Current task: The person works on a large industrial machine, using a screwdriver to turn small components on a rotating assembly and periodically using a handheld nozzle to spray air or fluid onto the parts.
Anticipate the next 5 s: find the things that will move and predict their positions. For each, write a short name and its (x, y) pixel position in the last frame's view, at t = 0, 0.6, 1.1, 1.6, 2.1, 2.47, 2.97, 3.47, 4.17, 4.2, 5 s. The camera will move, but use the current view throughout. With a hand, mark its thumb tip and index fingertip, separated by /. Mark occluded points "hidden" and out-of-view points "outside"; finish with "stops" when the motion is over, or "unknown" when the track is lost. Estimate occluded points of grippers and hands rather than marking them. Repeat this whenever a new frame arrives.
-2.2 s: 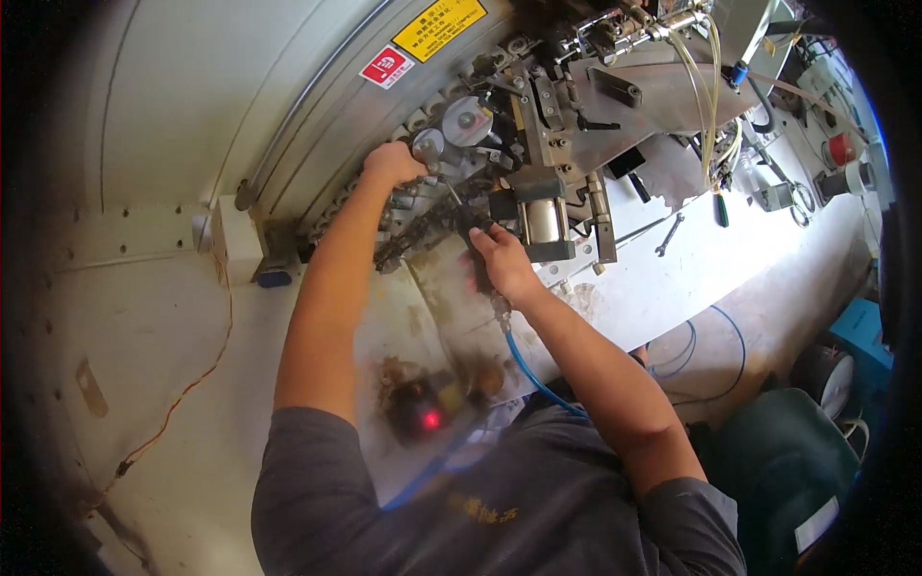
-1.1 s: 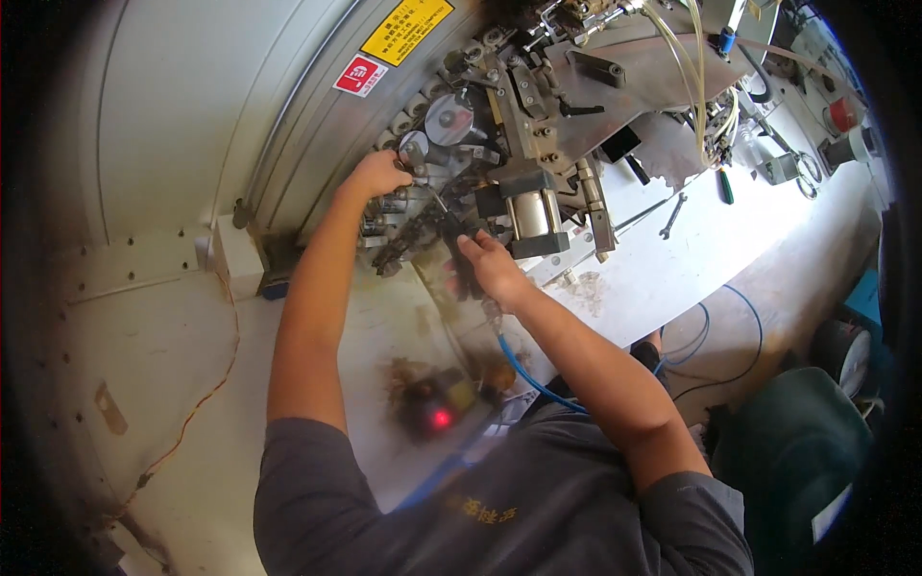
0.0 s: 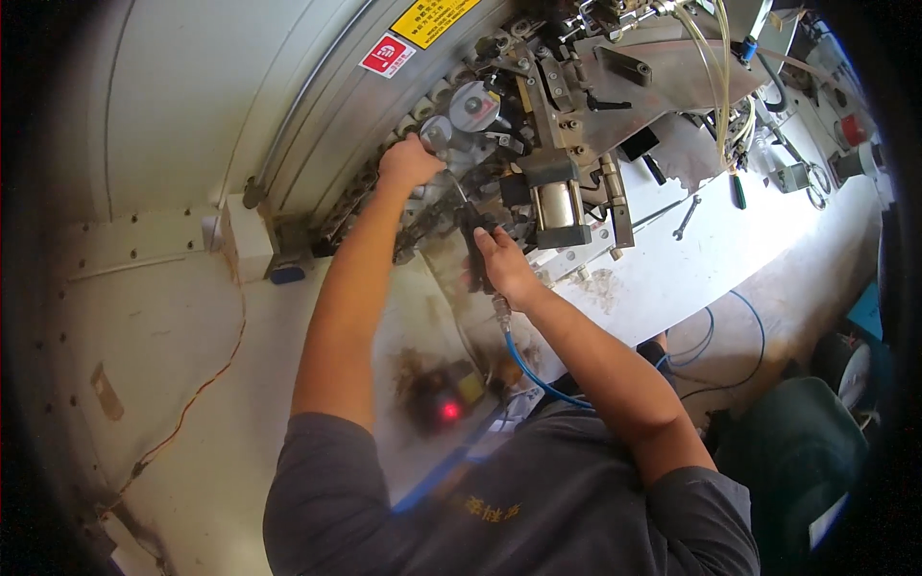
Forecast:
black air blow gun with blue hose: (474, 230) (479, 225) (474, 215) (489, 218) (483, 220) (484, 223) (475, 216) (467, 213) (499, 293) (515, 307) (503, 282)
right hand: (479, 228)/(474, 239) (482, 221)/(479, 239) (478, 224)/(477, 235) (492, 226)/(492, 238) (483, 227)/(485, 243) (487, 225)/(484, 242) (472, 217)/(470, 231) (464, 220)/(469, 234) (511, 288)/(507, 296) (531, 304)/(524, 311) (522, 294)/(517, 292)

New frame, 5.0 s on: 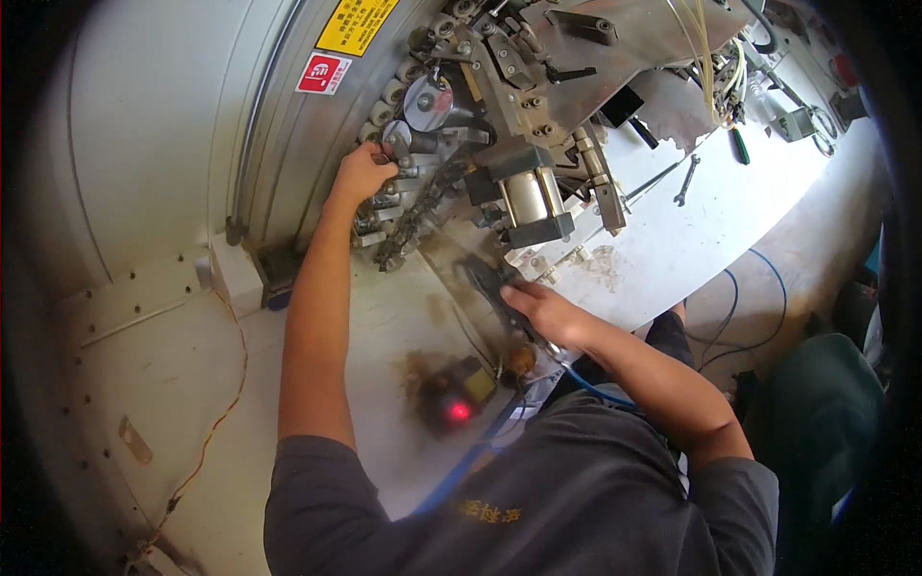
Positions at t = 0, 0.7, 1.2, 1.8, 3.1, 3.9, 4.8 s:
black air blow gun with blue hose: (488, 282) (469, 254) (550, 309) (558, 313) (572, 313) stops
left hand: (393, 169)/(382, 153) (415, 170)/(384, 153) (412, 170)/(381, 152) (404, 170)/(379, 153) stops
right hand: (507, 294)/(507, 289) (485, 281)/(487, 255) (563, 326)/(565, 308) (569, 327)/(570, 308) (584, 327)/(587, 314) stops

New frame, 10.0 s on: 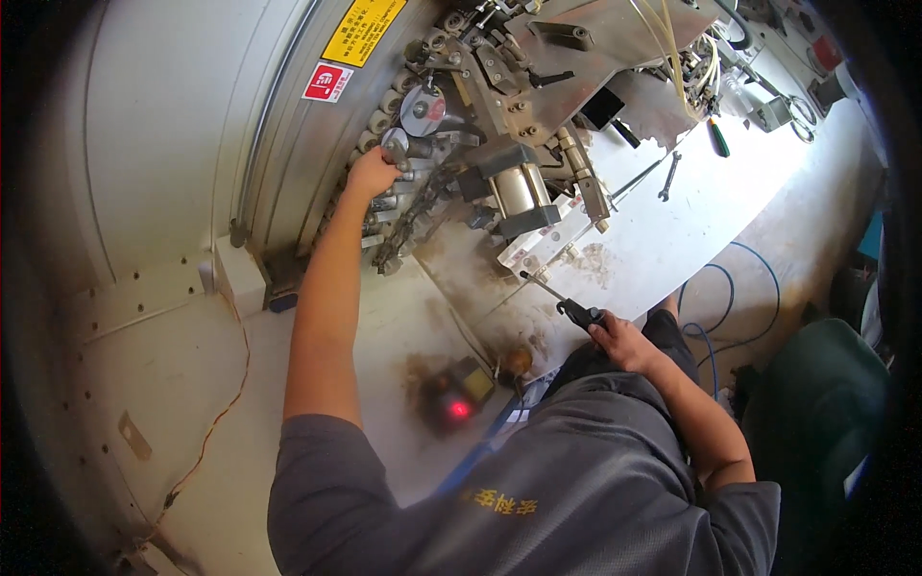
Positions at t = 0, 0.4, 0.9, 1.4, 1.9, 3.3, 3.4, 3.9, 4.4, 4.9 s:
black air blow gun with blue hose: (581, 314) (581, 314) (583, 314) (581, 314) (582, 314) (612, 292) stops
green and orange handled screwdriver: (716, 137) (716, 137) (716, 137) (716, 137) (716, 137) (716, 137) (714, 128) (668, 260) (421, 275) (397, 228)
small metal pressure roller: (380, 167) (376, 167) (388, 164) (384, 166) (376, 165) (364, 208) (359, 217) (363, 196) (369, 193) (372, 191)
left hand: (399, 172)/(387, 161) (406, 174)/(382, 156) (409, 173)/(383, 155) (406, 173)/(389, 156) (391, 175)/(382, 167) (378, 215)/(355, 189) (374, 221)/(354, 193) (379, 202)/(359, 186) (381, 199)/(371, 180) (388, 197)/(371, 178)
right hand: (591, 328)/(596, 315) (593, 330)/(598, 321) (593, 329)/(598, 320) (591, 329)/(596, 320) (594, 328)/(598, 318) (707, 177)/(722, 155) (710, 161)/(720, 139) (679, 289)/(667, 271) (436, 296)/(437, 266) (401, 236)/(402, 214)

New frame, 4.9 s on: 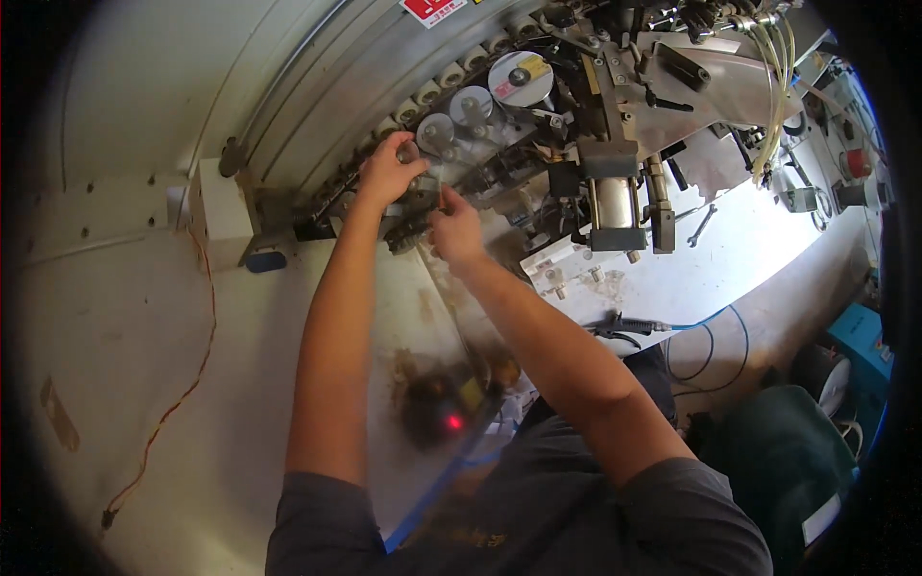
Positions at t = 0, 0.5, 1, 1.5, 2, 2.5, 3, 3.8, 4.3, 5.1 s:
right hand: (434, 213)/(437, 187) (436, 207)/(441, 185) (432, 206)/(436, 183) (433, 211)/(437, 188) (439, 208)/(433, 206) (446, 208)/(438, 193) stops

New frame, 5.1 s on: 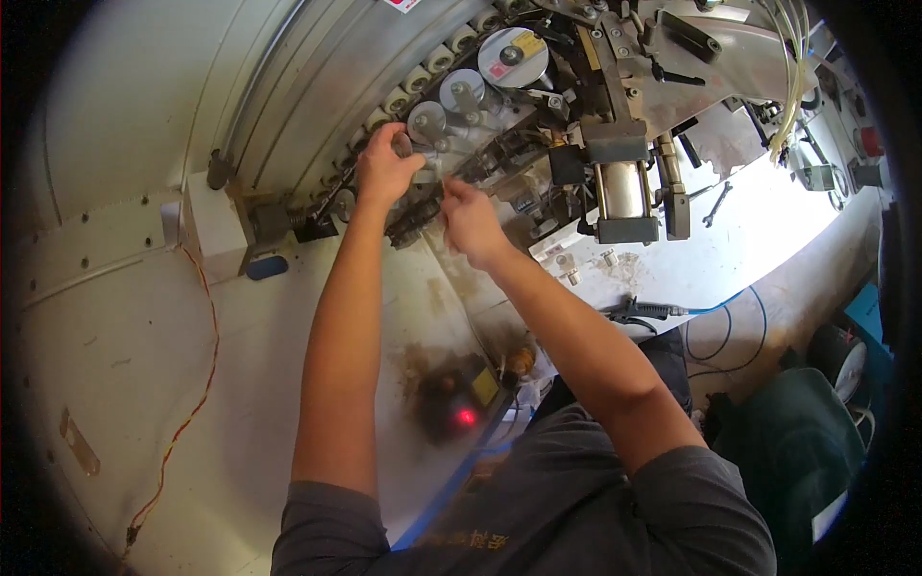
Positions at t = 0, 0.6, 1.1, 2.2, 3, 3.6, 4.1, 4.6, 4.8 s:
green and orange handled screwdriver: (444, 192) (443, 184) (436, 182) (426, 185) (419, 183) (430, 182) (424, 182) (433, 181) (423, 182)
left hand: (420, 157)/(404, 130) (420, 156)/(405, 129) (403, 143)/(400, 131) (398, 137)/(397, 131) stops
right hand: (447, 201)/(437, 186) (442, 198)/(438, 176) (428, 203)/(430, 177) stops

